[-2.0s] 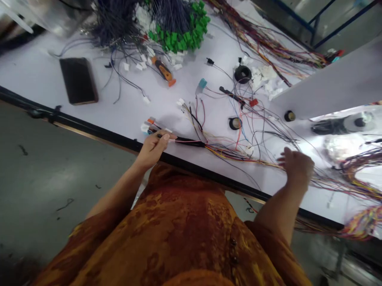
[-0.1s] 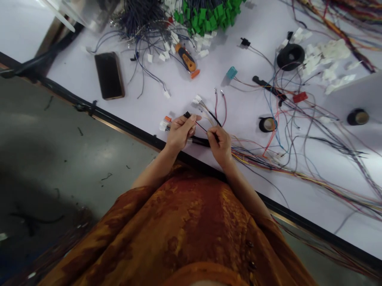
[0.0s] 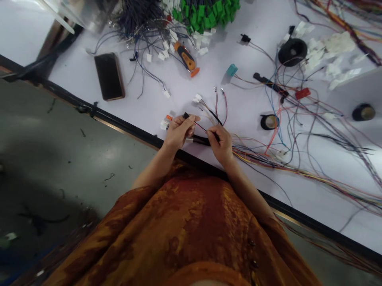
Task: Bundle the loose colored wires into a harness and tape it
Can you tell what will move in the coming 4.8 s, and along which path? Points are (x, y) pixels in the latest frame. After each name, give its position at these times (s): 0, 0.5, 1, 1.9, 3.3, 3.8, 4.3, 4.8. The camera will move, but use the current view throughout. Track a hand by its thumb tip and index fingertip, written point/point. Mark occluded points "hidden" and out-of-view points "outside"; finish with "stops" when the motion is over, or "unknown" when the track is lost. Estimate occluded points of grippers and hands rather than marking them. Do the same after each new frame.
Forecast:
multicolored wire harness with black taped branches: (216, 143) (217, 146) (221, 146) (229, 147) (237, 147) stops
black electrical tape roll: (269, 122) (269, 122) (269, 122) (257, 119) (236, 129) (242, 138) (240, 135) (237, 140)
left hand: (196, 113)/(196, 124) (189, 114)/(194, 121) (200, 124)/(199, 128) (204, 119)/(201, 124) (220, 126)/(215, 127) (228, 131)/(227, 122) (230, 146)/(228, 146) (235, 143)/(229, 146)
right hand: (209, 132)/(209, 138) (208, 132)/(209, 139) (208, 131)/(208, 138) (258, 118)/(252, 112) (228, 132)/(230, 126) (239, 139)/(241, 131) (240, 131)/(238, 124) (235, 138)/(235, 133)

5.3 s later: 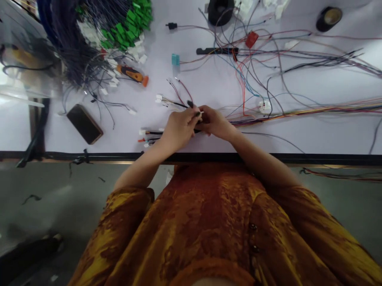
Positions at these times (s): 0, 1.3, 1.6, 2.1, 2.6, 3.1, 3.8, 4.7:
multicolored wire harness with black taped branches: (206, 125) (214, 128) (210, 127) (210, 129) (211, 128) (210, 132) (205, 134) (200, 130)
black electrical tape roll: (197, 121) (203, 117) (209, 118) (210, 133) (202, 118) (214, 127) hidden (218, 106)
left hand: (201, 116)/(200, 123) (210, 127)/(210, 131) (196, 122)/(196, 125) (206, 118)/(202, 122) (207, 134)/(210, 136) (205, 130)/(206, 129) (203, 127)/(204, 131) (192, 123)/(191, 131)
right hand: (198, 129)/(196, 116) (210, 129)/(210, 121) (209, 118)/(212, 108) (208, 136)/(211, 126) (215, 133)/(208, 125) (210, 135)/(208, 126) unknown

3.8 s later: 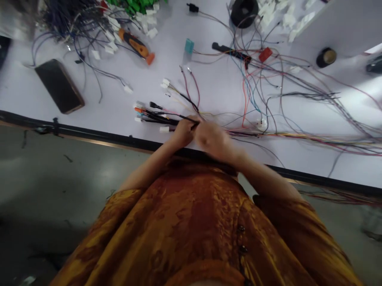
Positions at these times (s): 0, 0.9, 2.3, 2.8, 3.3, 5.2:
thin gray wire with white connector: hidden hidden hidden hidden outside (156, 31)
left hand: (202, 124)/(203, 128) (193, 116)/(190, 124) (76, 68)/(79, 68) (95, 39)/(100, 39) unknown

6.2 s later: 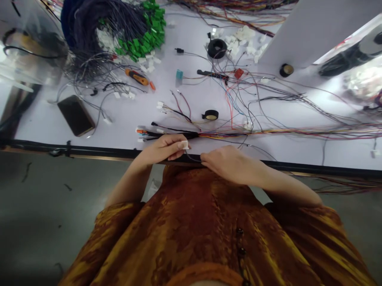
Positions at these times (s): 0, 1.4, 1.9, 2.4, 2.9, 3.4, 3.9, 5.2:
thin gray wire with white connector: (193, 155) (187, 141) (188, 143) (188, 144) (187, 143) (185, 143) stops
left hand: (186, 144)/(188, 147) (176, 131)/(183, 123) (179, 125)/(183, 122) (180, 124)/(183, 117) (176, 126)/(181, 122) (175, 126)/(183, 120) (170, 121)/(176, 118) (180, 112)/(180, 106)
right hand: (205, 162)/(208, 166) (193, 124)/(190, 125) (202, 124)/(199, 122) (205, 119)/(203, 121) (212, 110)/(211, 107) (192, 123)/(188, 121) (188, 119)/(190, 120) (192, 117)/(190, 119)

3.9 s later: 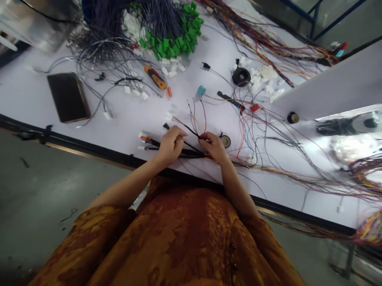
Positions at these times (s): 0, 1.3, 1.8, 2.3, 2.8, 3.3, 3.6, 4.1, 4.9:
multicolored wire harness with black taped branches: (207, 156) (206, 156) (206, 156) (205, 156) (198, 157) stops
thin gray wire with white connector: (186, 161) (191, 161) (190, 163) (184, 153) (186, 143) (175, 135) (174, 136) (176, 139) (181, 144)
left hand: (180, 138)/(188, 136) (192, 131)/(194, 125) (189, 131)/(191, 128) (172, 122)/(168, 129) (168, 129)/(169, 124) (158, 122)/(161, 130) (160, 122)/(163, 129) (165, 126)/(168, 131) (172, 129)/(168, 135)
right hand: (199, 141)/(199, 141) (203, 139)/(200, 139) (201, 139)/(200, 142) (200, 138)/(202, 139) (177, 126)/(177, 127) (170, 130)/(171, 133) (170, 131)/(171, 135) (169, 133)/(171, 139) (173, 136)/(175, 142)

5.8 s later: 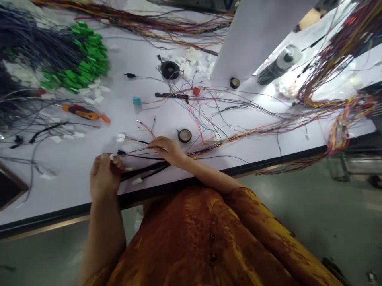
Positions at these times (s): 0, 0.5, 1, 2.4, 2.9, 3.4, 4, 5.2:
multicolored wire harness with black taped branches: (170, 163) (170, 163) (166, 161) (159, 164) (163, 161) stops
thin gray wire with white connector: (140, 151) (161, 154) (155, 156) stops
left hand: (117, 151)/(113, 160) (123, 154)/(113, 156) (207, 139)/(204, 131) (202, 140)/(206, 139) (200, 137)/(200, 134) (202, 137)/(202, 131) (207, 132)/(208, 130) (214, 127)/(213, 126)
right hand: (156, 147)/(147, 149) (220, 154)/(215, 151) (219, 141)/(217, 128) (231, 137)/(229, 138) (220, 138)/(219, 138) (219, 135)/(221, 138) (218, 135)/(217, 135) (216, 139)/(217, 127)

